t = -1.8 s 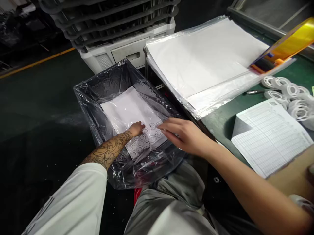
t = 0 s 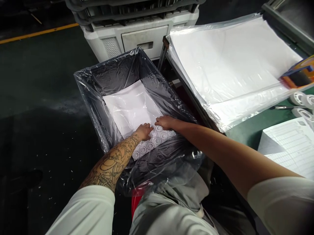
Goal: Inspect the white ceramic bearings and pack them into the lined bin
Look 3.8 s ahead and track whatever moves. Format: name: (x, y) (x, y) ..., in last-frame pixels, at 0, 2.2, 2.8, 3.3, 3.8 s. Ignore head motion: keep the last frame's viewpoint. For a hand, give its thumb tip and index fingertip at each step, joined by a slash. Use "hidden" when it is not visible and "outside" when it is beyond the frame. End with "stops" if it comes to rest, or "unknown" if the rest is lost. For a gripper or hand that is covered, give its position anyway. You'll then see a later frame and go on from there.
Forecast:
left hand: (151, 138)/(152, 130) (152, 133)/(154, 128) (146, 129)/(147, 125) (143, 129)/(140, 127) (177, 115)/(170, 111)
right hand: (160, 130)/(157, 126) (158, 129)/(157, 125) (154, 125)/(153, 121) (195, 140)/(184, 131) outside

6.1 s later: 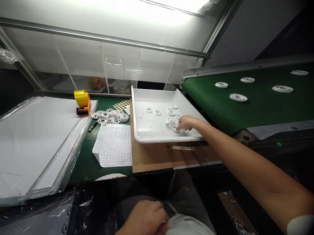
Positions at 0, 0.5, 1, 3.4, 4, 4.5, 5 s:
stack of white bearings: (179, 123) (170, 118) (177, 126) (231, 65) (224, 90) (188, 179) (187, 184)
left hand: (166, 230)/(167, 228) (157, 201)/(161, 204) (149, 192)/(152, 194) unknown
right hand: (176, 128)/(180, 127) (164, 123)/(167, 122) (175, 128)/(178, 127) (214, 80)/(220, 76) (212, 96)/(220, 95) (191, 189)/(172, 170) (177, 205)/(179, 189)

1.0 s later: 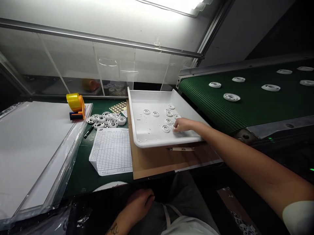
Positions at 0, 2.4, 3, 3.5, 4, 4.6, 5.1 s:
stack of white bearings: (176, 127) (227, 66) (221, 90) (194, 186) (193, 192) (198, 202) (202, 209)
right hand: (173, 129)/(176, 128) (210, 81)/(217, 76) (209, 96)/(216, 95) (199, 198)/(176, 176) (185, 217)/(186, 198) (191, 227)/(188, 215) outside/(185, 194)

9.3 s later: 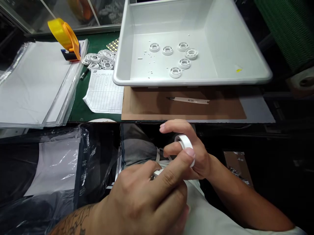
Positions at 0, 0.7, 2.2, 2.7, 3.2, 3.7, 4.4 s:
stack of white bearings: (172, 160) (139, 137) (101, 139) (132, 132) (150, 141) (154, 140) (162, 145)
left hand: (181, 193)/(177, 188) (139, 135)/(139, 127) (111, 141)/(104, 125) (122, 131)/(133, 114) (157, 158)/(147, 122) (160, 153)/(150, 124) (167, 156)/(156, 125)
right hand: (178, 164)/(166, 157) (136, 157)/(134, 141) (111, 153)/(104, 149) (126, 147)/(125, 140) (142, 167)/(137, 150) (146, 163)/(138, 148) (153, 158)/(144, 145)

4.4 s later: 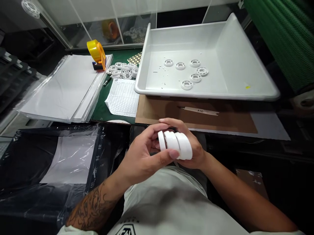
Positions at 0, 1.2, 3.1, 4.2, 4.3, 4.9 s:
stack of white bearings: (175, 144) (176, 146) (173, 153) (165, 156) (165, 157) (166, 161)
white ceramic bearing: hidden hidden hidden (190, 135) (191, 132) (197, 135)
left hand: (180, 151)/(170, 128) (192, 168)/(178, 137) (202, 193)/(179, 137) (167, 171)/(177, 141) (167, 172)/(175, 140) (174, 170)/(175, 137)
right hand: (167, 154)/(159, 143) (167, 151)/(167, 130) unknown

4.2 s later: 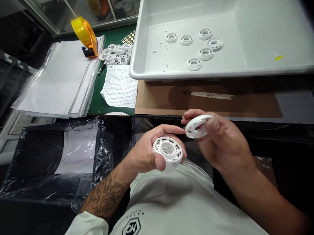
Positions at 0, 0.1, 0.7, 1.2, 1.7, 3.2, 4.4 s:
stack of white bearings: (167, 153) (166, 155) (168, 158) (149, 142) (136, 139) (152, 155) (154, 151)
white ceramic bearing: (199, 127) (200, 122) (212, 127) (184, 101) (165, 102) stops
metal tweezers: (209, 95) (209, 95) (209, 95) (201, 93) (197, 92) (170, 141) (179, 164)
left hand: (169, 173)/(181, 134) (169, 175)/(178, 133) (178, 172)/(179, 128) (152, 131)/(153, 131) (131, 142)/(144, 128) (132, 142)/(159, 143) (144, 156)/(162, 137)
right hand: (206, 120)/(192, 124) (205, 109)/(193, 117) (212, 137)/(196, 139) (175, 109)/(172, 109) (193, 96)/(187, 90) (170, 142)/(153, 134) (173, 174)/(154, 148)

